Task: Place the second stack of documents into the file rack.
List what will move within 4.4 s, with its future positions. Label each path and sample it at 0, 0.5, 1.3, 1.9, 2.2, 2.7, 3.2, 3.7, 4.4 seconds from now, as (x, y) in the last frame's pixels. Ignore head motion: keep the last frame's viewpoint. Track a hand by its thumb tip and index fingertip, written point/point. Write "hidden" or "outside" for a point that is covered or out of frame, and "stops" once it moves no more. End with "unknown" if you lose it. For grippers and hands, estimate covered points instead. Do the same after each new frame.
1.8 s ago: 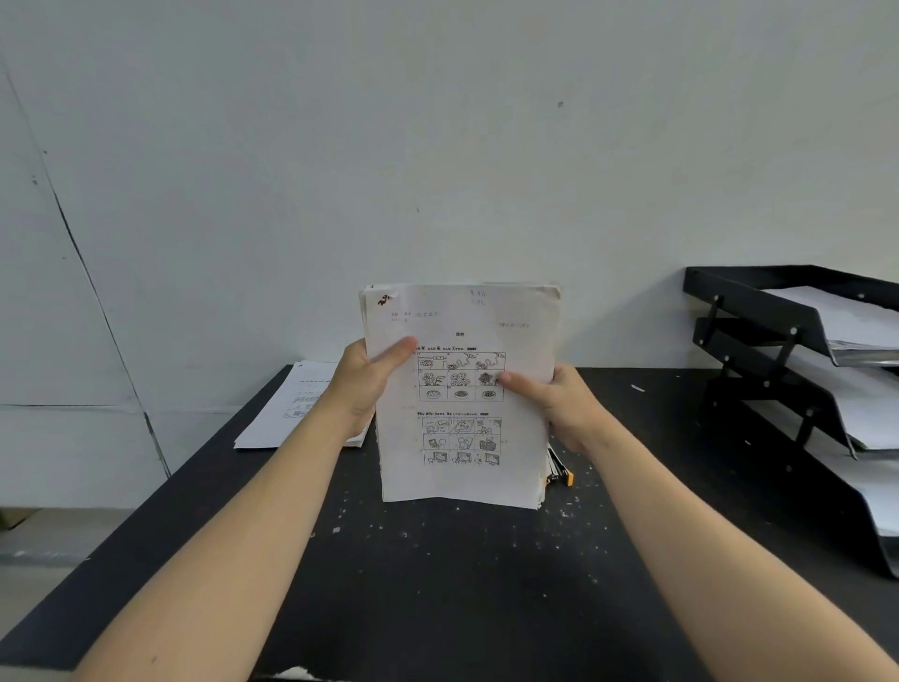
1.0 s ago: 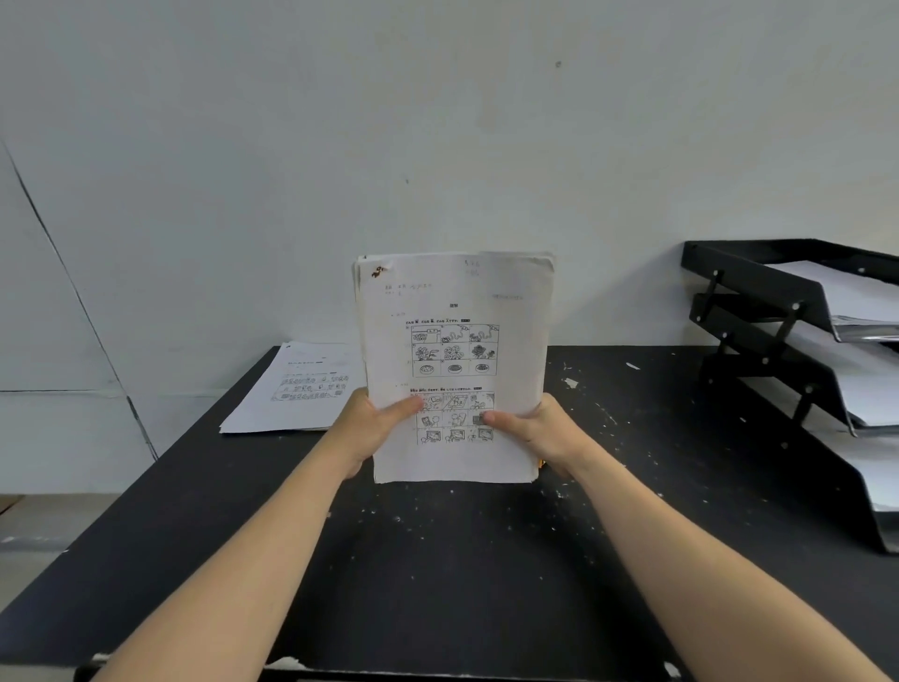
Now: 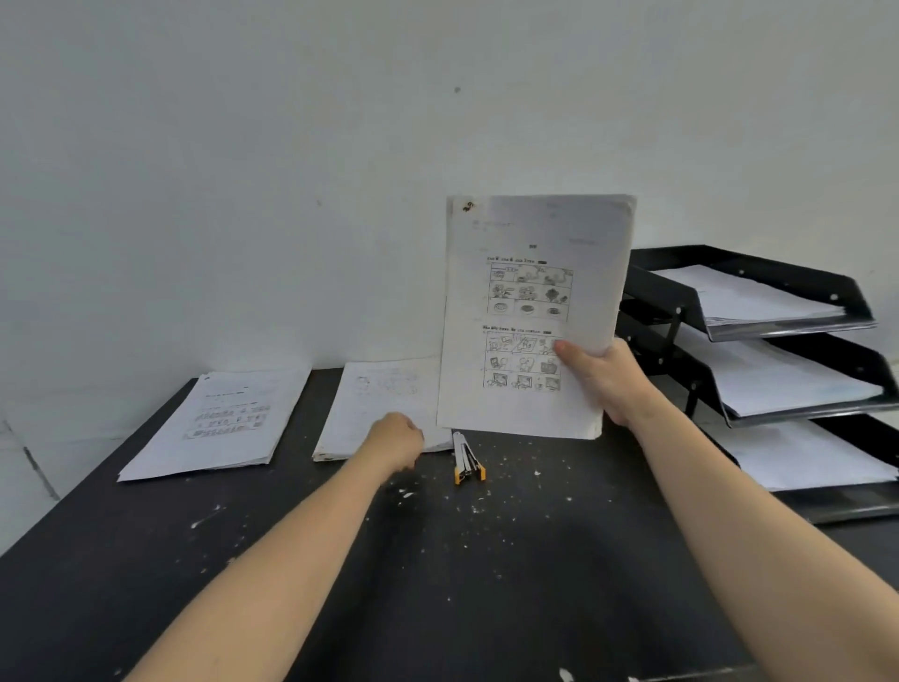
paper stack with picture grids: (531, 318) (546, 310) (377, 400) stops
silver and orange stapler: (466, 460) (455, 435) (213, 298) (251, 240) (254, 248) (231, 253) (231, 253) (233, 252) (238, 263)
left hand: (412, 434)/(419, 445) (457, 447)/(449, 460) (207, 255)/(230, 274) (269, 203)/(272, 234) (279, 214)/(278, 247) (253, 215)/(255, 253) (253, 215)/(262, 248) (249, 206)/(243, 266) (257, 225)/(266, 255)
right hand: (555, 345)/(553, 334) (564, 341)/(566, 326) (409, 414)/(404, 402) (403, 417)/(396, 410) stops

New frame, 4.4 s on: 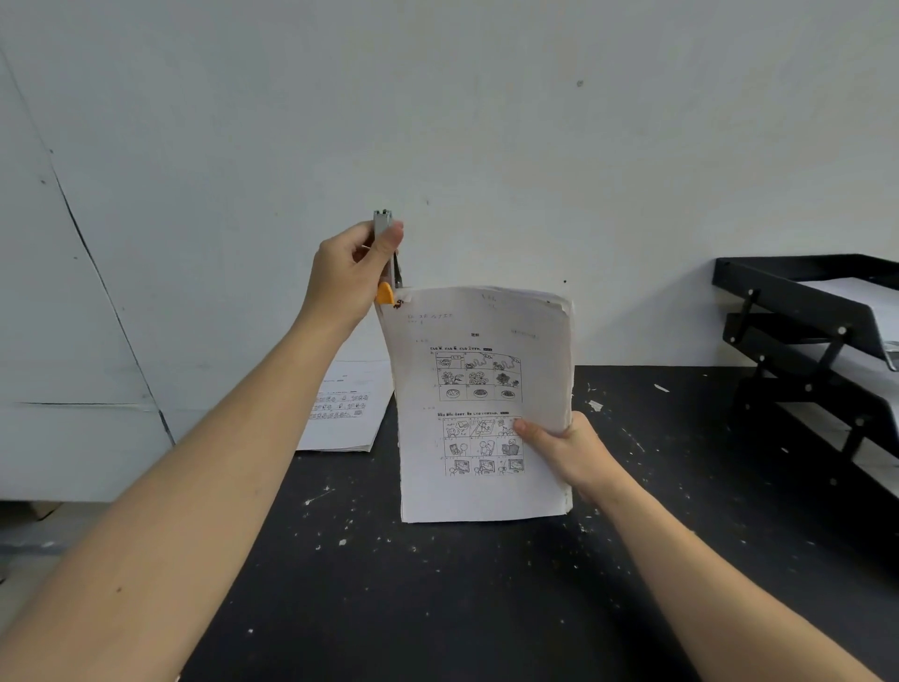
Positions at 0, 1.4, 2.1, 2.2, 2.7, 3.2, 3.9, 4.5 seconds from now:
silver and orange stapler: (386, 257) (392, 259) (402, 278) (400, 279) (377, 243) (379, 237) (362, 236) (378, 241)
left hand: (397, 222)/(399, 251) (407, 221)/(402, 253) (419, 257)/(421, 251) (416, 258)/(417, 260) (391, 222)/(384, 240) (391, 216)/(387, 234) (368, 219)/(374, 245) (385, 223)/(389, 248)
right hand: (516, 423)/(508, 417) (518, 427)/(508, 421) (519, 427)/(509, 419) (519, 428)/(509, 420) (516, 432)/(506, 421) (519, 362)/(508, 353) (513, 349)/(508, 359) (516, 350)/(515, 365)

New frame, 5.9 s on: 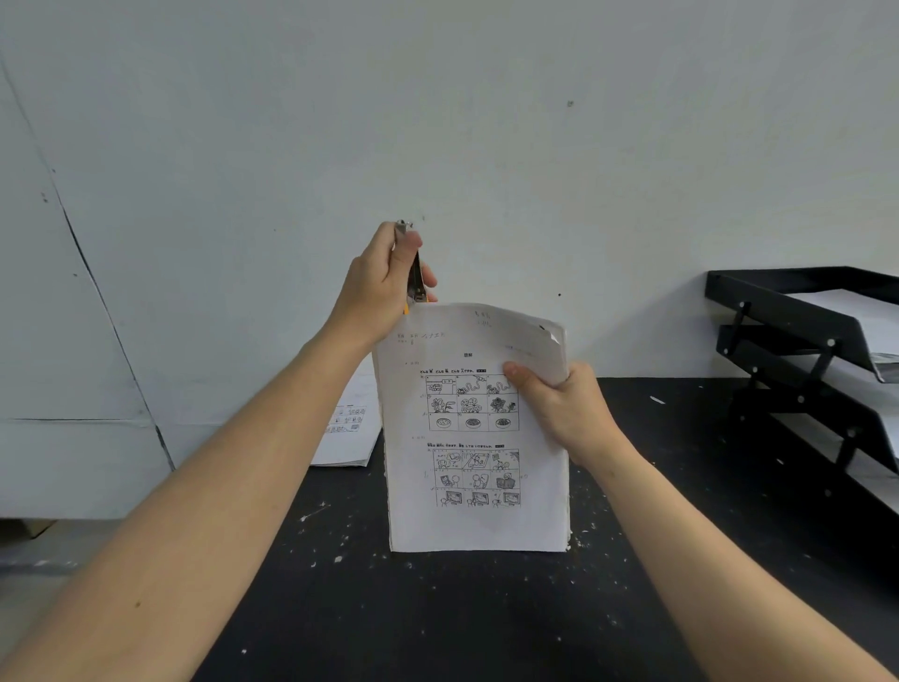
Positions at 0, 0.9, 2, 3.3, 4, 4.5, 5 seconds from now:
paper stack with picture grids: (475, 427) (476, 428) (473, 433) (476, 431) (480, 430) (481, 431) (506, 430)
silver and orange stapler: (412, 270) (409, 279) (390, 256) (363, 263) (383, 288) (383, 291) (381, 355)
left hand: (411, 231)/(413, 257) (421, 248)/(406, 269) (398, 242)/(394, 267) (312, 220)/(340, 244) (430, 318)/(411, 303) (422, 309)/(411, 310) (379, 345)/(391, 362)
right hand: (510, 365)/(510, 383) (513, 365)/(510, 382) (509, 366)/(505, 382) (516, 367)/(508, 373) (518, 365)/(511, 372) (518, 365)/(511, 372) (543, 361)/(537, 368)

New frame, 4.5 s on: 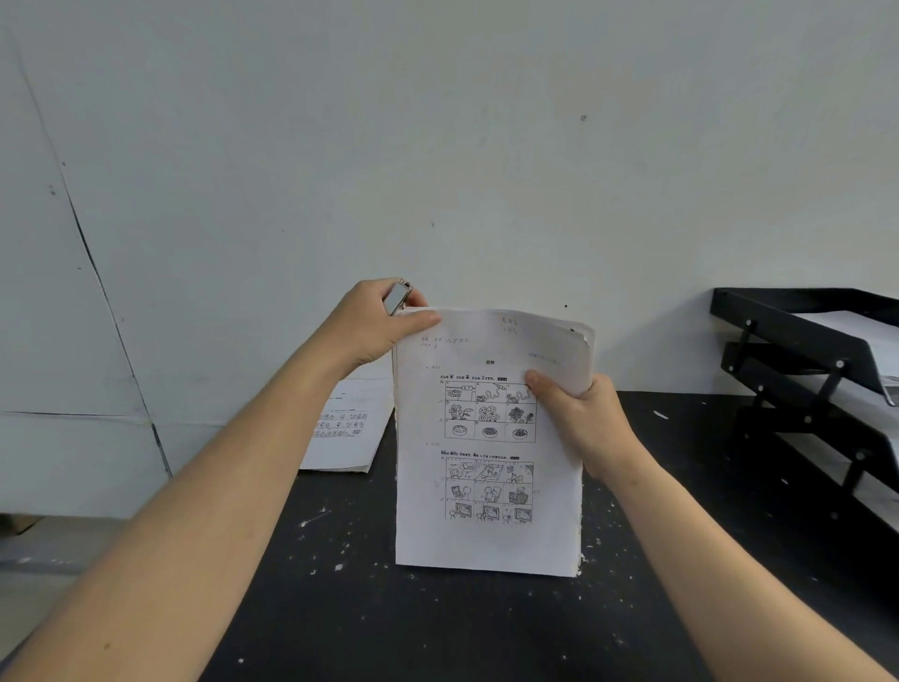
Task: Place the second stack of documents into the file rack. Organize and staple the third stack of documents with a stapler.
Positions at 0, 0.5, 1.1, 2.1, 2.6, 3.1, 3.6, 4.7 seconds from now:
paper stack with picture grids: (490, 442) (512, 440) (515, 433) (608, 371) (749, 369) (806, 400) (794, 420) (887, 344)
silver and orange stapler: (396, 297) (390, 361) (385, 531) hidden hidden hidden hidden (392, 518)
left hand: (434, 316)/(423, 316) (388, 351)/(399, 368) (409, 491)/(391, 493) (593, 331)/(594, 314) (784, 247)/(802, 229) (839, 297)/(841, 305) (827, 320)/(822, 324) (475, 377)/(456, 376)
right hand: (530, 376)/(521, 383) (554, 373)/(548, 379) (563, 371)/(556, 373) (662, 383)/(662, 367) (897, 268)/(884, 269) outside outside (545, 389)/(557, 391)

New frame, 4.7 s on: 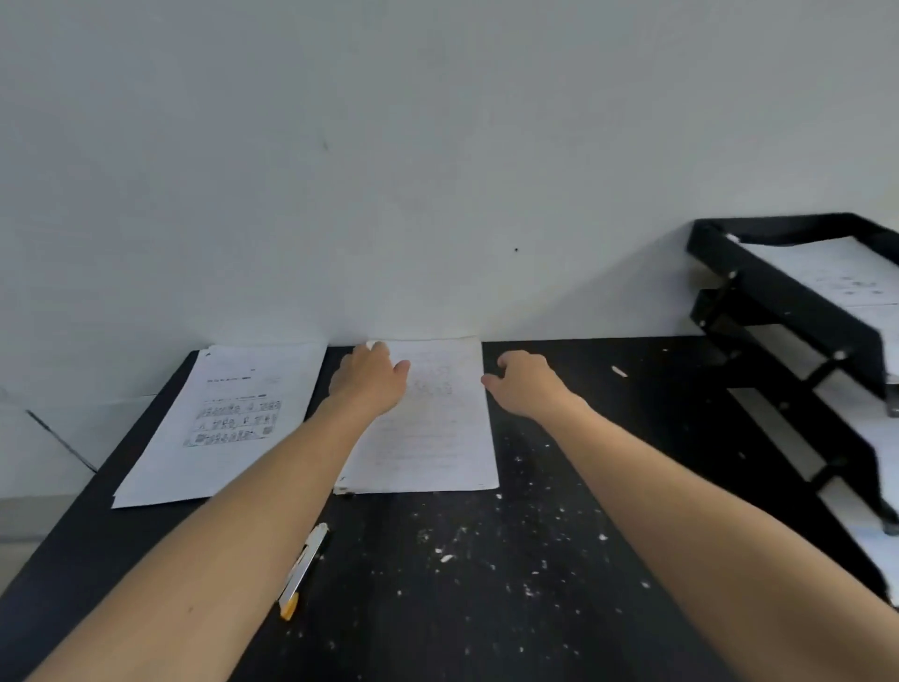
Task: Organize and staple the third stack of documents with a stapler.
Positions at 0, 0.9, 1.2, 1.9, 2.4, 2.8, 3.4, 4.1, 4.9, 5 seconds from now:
paper stack with text and cartoon face: (424, 416) (428, 426) (432, 397) (466, 473) (466, 478) (465, 475) (465, 486) (469, 464) (471, 439) (470, 441)
left hand: (403, 360)/(382, 354) (376, 404)/(374, 398) (386, 382)/(383, 355) (414, 466)/(416, 438) (410, 425)/(414, 407) (419, 404)/(416, 387) (418, 393)/(418, 388) (416, 422)/(419, 400) (428, 472)/(432, 450) (428, 472)/(430, 451)
right hand: (487, 375)/(502, 368) (452, 422)/(487, 411) (471, 382)/(512, 369) (511, 469)/(508, 434) (519, 446)/(516, 419) (455, 350)/(488, 249) (389, 370)/(413, 310) (508, 460)/(505, 419) (502, 484)/(497, 442) (503, 472)/(495, 436)

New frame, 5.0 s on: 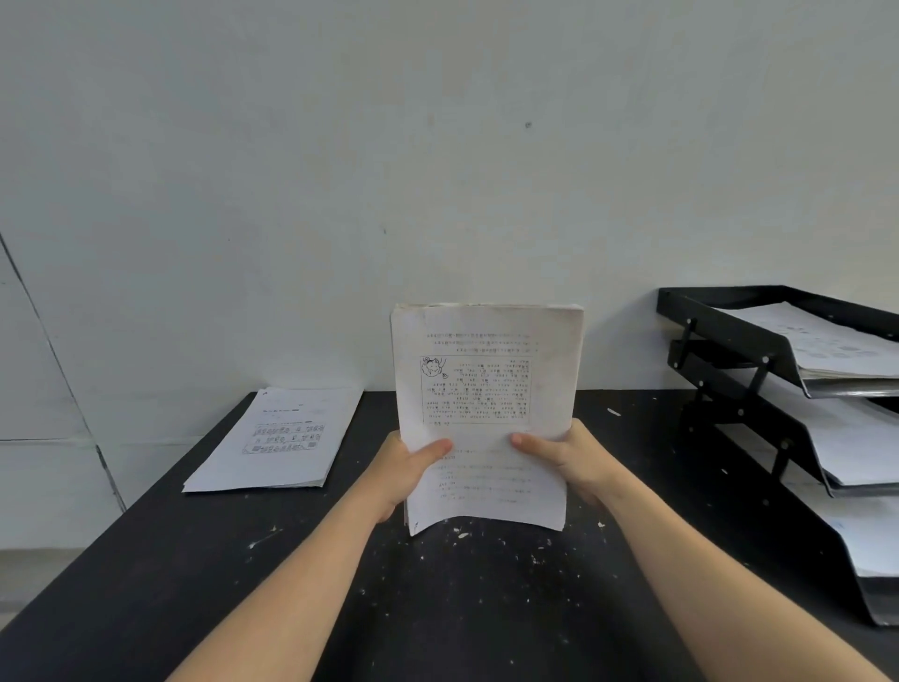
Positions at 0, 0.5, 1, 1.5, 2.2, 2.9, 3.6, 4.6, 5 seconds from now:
silver and orange stapler: (347, 530) (347, 530) (347, 530) (347, 530) (347, 530) (347, 530) (333, 539) (350, 279) (409, 272)
left hand: (452, 442)/(454, 428) (450, 444)/(454, 431) (433, 386)/(442, 380) (432, 385)/(442, 378) (424, 392)/(432, 385) (424, 384)/(437, 377) (357, 545)/(326, 519) (348, 279)/(361, 265) (405, 275)/(419, 267)
right hand: (512, 437)/(506, 418) (513, 435)/(508, 418) (513, 427)/(508, 416) (519, 372)/(511, 362) (514, 389)/(508, 374) (516, 428)/(510, 408) stops

